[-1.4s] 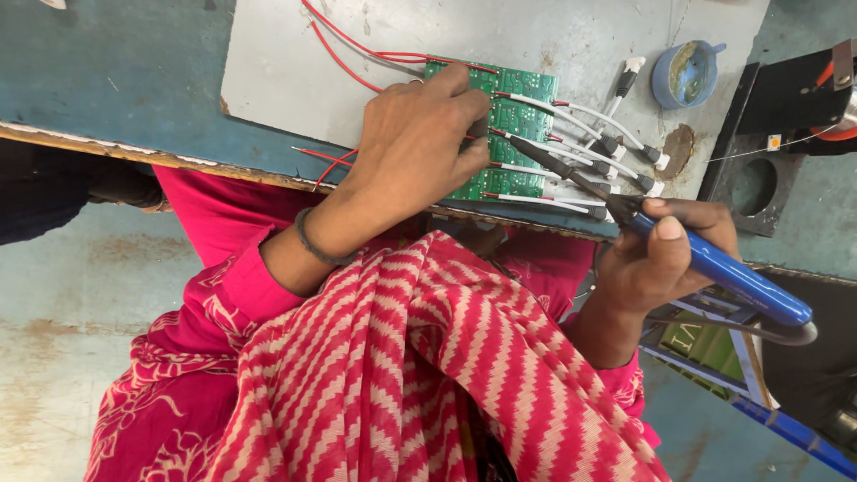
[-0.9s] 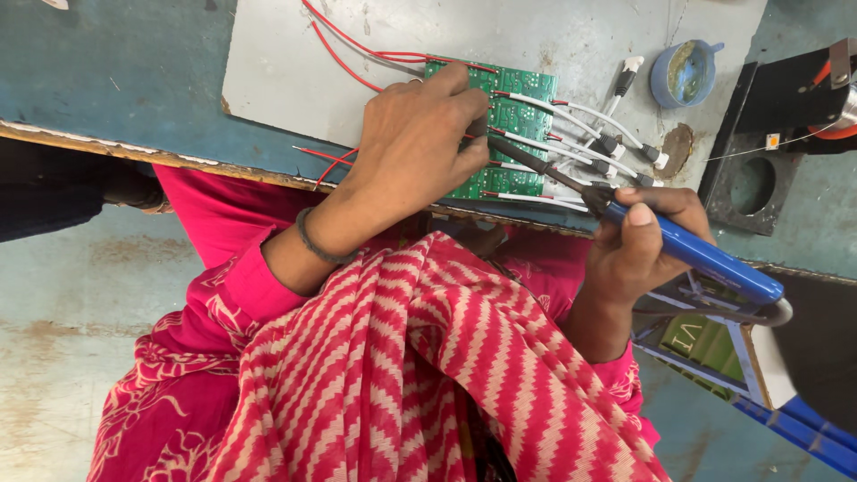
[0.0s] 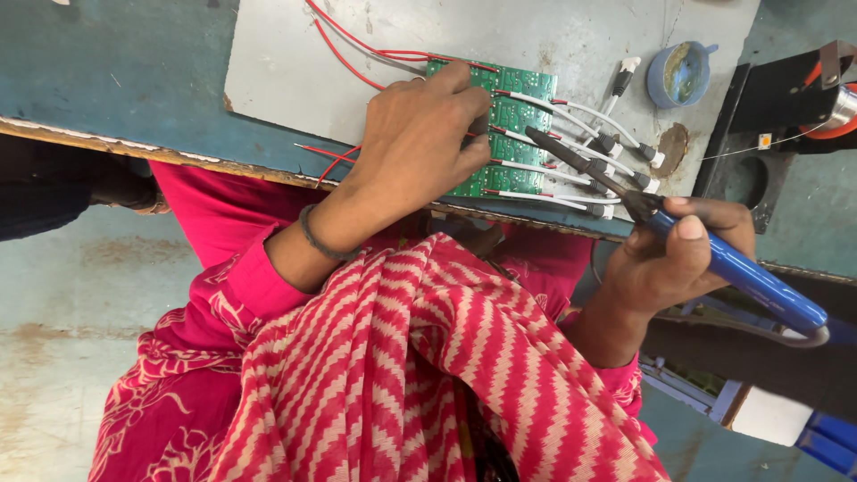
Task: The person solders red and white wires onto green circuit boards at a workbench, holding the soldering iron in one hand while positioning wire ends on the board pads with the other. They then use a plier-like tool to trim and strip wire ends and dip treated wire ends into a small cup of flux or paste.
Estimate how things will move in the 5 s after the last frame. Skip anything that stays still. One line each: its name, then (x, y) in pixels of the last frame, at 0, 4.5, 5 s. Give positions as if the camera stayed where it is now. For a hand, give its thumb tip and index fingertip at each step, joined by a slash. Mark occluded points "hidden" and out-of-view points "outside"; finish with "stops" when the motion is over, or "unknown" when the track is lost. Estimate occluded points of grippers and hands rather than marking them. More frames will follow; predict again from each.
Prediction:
blue soldering iron: (674, 228) hidden outside

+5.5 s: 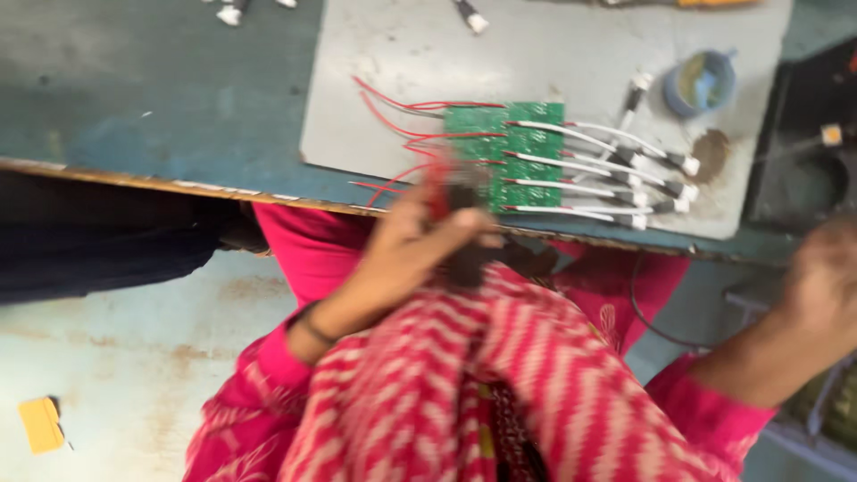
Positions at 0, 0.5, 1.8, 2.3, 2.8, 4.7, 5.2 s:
bundle of red and black wires: (457, 217) (483, 217) (368, 164) (301, 228) (293, 161) (299, 79) (299, 79)
small bunch of black wires: hidden hidden hidden (377, 199) (759, 75) (216, 223) (219, 218)
left hand: (467, 221)/(474, 184) (492, 227)/(498, 181) (394, 171)/(368, 139) (345, 218)/(287, 203) (319, 152)/(298, 125) (217, 228)/(235, 212) (216, 219)/(237, 203)
right hand: outside (507, 211)/(510, 198) (409, 159)/(404, 143) (361, 190)/(355, 183) outside/(843, 21) unknown

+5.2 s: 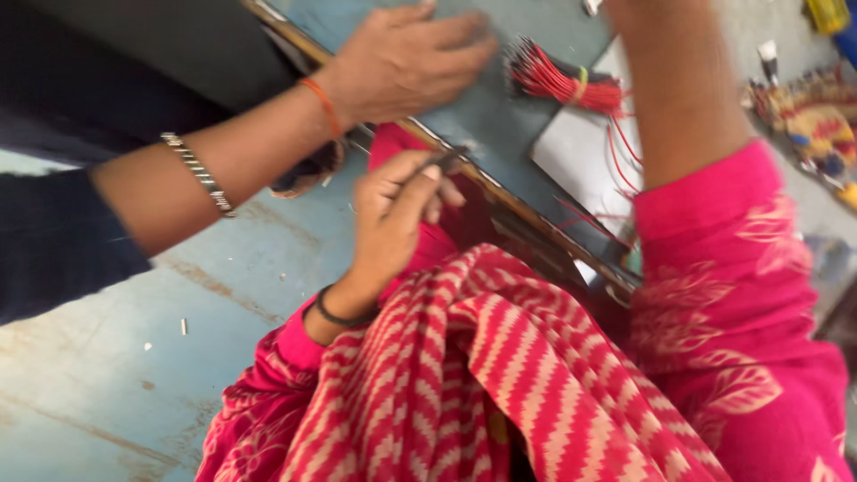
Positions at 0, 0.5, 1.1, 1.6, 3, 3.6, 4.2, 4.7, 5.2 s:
small bunch of black wires: (431, 167) (496, 174) (537, 183) (574, 203) (557, 217) (565, 223) (561, 220) (561, 215) (567, 220)
blue-handled wire cutters: hidden (664, 73) (799, 67) (618, 254) (628, 265) (598, 261) (589, 256) (608, 251) (603, 268)
left hand: (432, 169)/(455, 163) (498, 182)/(510, 183) (558, 192)/(550, 194) (594, 211)/(599, 202) (580, 222)/(584, 209) (587, 227)/(592, 220) (578, 221)/(582, 213) (578, 216)/(574, 202) (585, 220)/(581, 210)

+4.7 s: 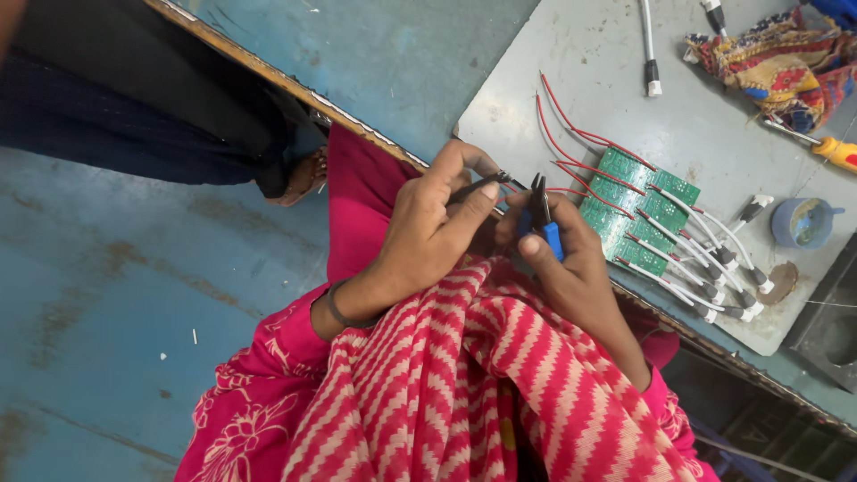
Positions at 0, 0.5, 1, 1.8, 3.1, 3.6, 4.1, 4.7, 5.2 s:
small bunch of black wires: (475, 187) (484, 192) (483, 195) (488, 200) (484, 203) stops
blue-handled wire cutters: (541, 224) (538, 242) (536, 244) (538, 235) (543, 241) (536, 239) (534, 236) (535, 237) (528, 232)
left hand: (490, 187)/(489, 173) (499, 191)/(500, 181) (496, 198)/(497, 186) (504, 199)/(505, 187) (498, 206)/(506, 193) (492, 199)/(493, 183) (494, 200)/(493, 187) (496, 203)/(496, 190) (492, 198)/(487, 190)
right hand: (523, 238)/(517, 203) (519, 256)/(512, 220) (516, 260)/(508, 227) (518, 250)/(514, 213) (521, 257)/(512, 227) (517, 260)/(506, 232) (513, 249)/(503, 226) (510, 247)/(504, 224) (501, 239)/(500, 219)

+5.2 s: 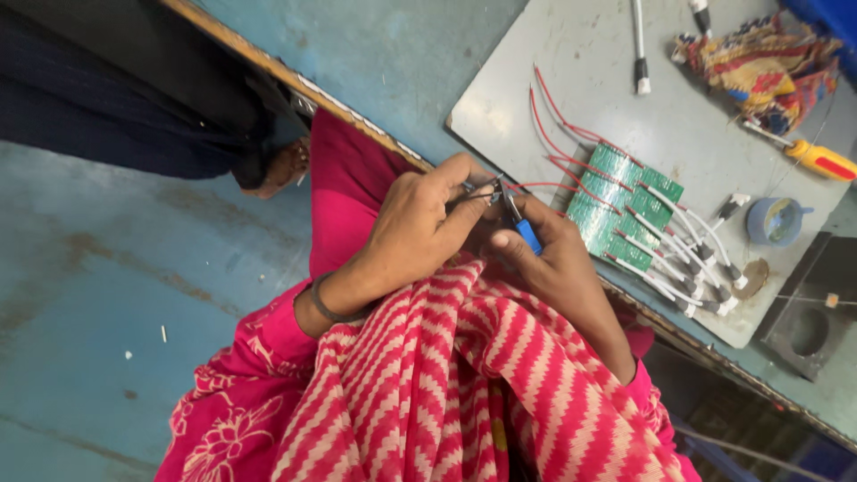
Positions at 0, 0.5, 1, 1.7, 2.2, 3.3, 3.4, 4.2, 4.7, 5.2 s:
small bunch of black wires: (471, 195) (484, 191) (504, 195) (527, 195) (529, 201) (548, 230) (549, 230) (552, 228) (548, 229) (541, 227)
blue-handled wire cutters: (520, 226) (543, 228) (583, 249) (624, 274) (628, 286) (619, 280) (624, 282) (620, 285) (617, 284) (611, 277)
left hand: (487, 191)/(481, 182) (491, 194)/(491, 175) (517, 191)/(509, 187) (548, 197)/(535, 183) (554, 201)/(543, 185) (570, 231)/(566, 215) (571, 231)/(568, 215) (579, 228)/(572, 218) (576, 229)/(567, 217) (572, 226)/(565, 219)
right hand: (493, 233)/(491, 213) (515, 235)/(510, 212) (538, 248)/(532, 213) (549, 245)/(567, 204) (553, 249)/(571, 209) (561, 286)/(558, 242) (565, 288)/(559, 244) (566, 286)/(560, 241) (566, 281)/(559, 244) (563, 275)/(556, 243)

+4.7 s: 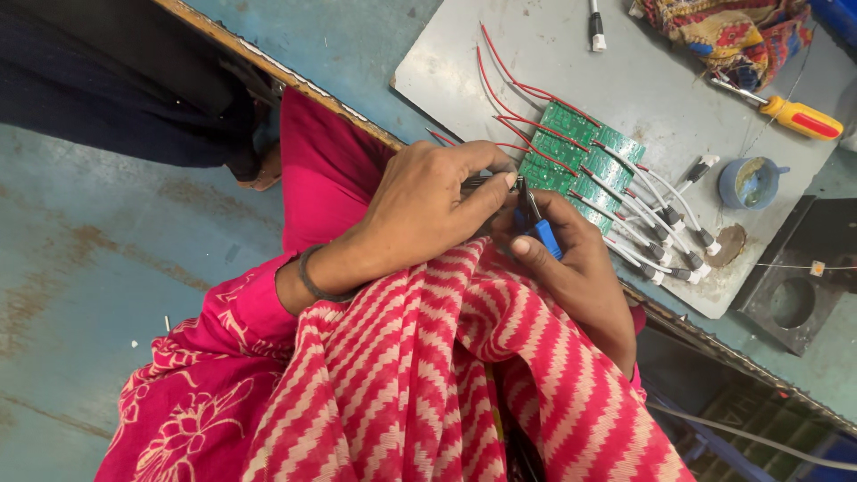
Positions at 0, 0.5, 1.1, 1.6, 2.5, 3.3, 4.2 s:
small bunch of black wires: (483, 182) (477, 180) (457, 174) (357, 146) (284, 98) hidden (592, 201)
blue-handled wire cutters: (538, 226) (533, 220) (507, 206) (397, 194) outside outside hidden
left hand: (508, 179)/(505, 170) (504, 176)/(503, 173) (478, 172)/(479, 169) (371, 141)/(375, 138) (302, 95)/(319, 89) (419, 177)/(432, 171) (579, 212)/(587, 213)
right hand: (513, 240)/(510, 205) (510, 234)/(507, 205) (493, 218)/(490, 207) (475, 185)/(453, 196) outside (501, 144)/(496, 120) (598, 207)/(579, 180)

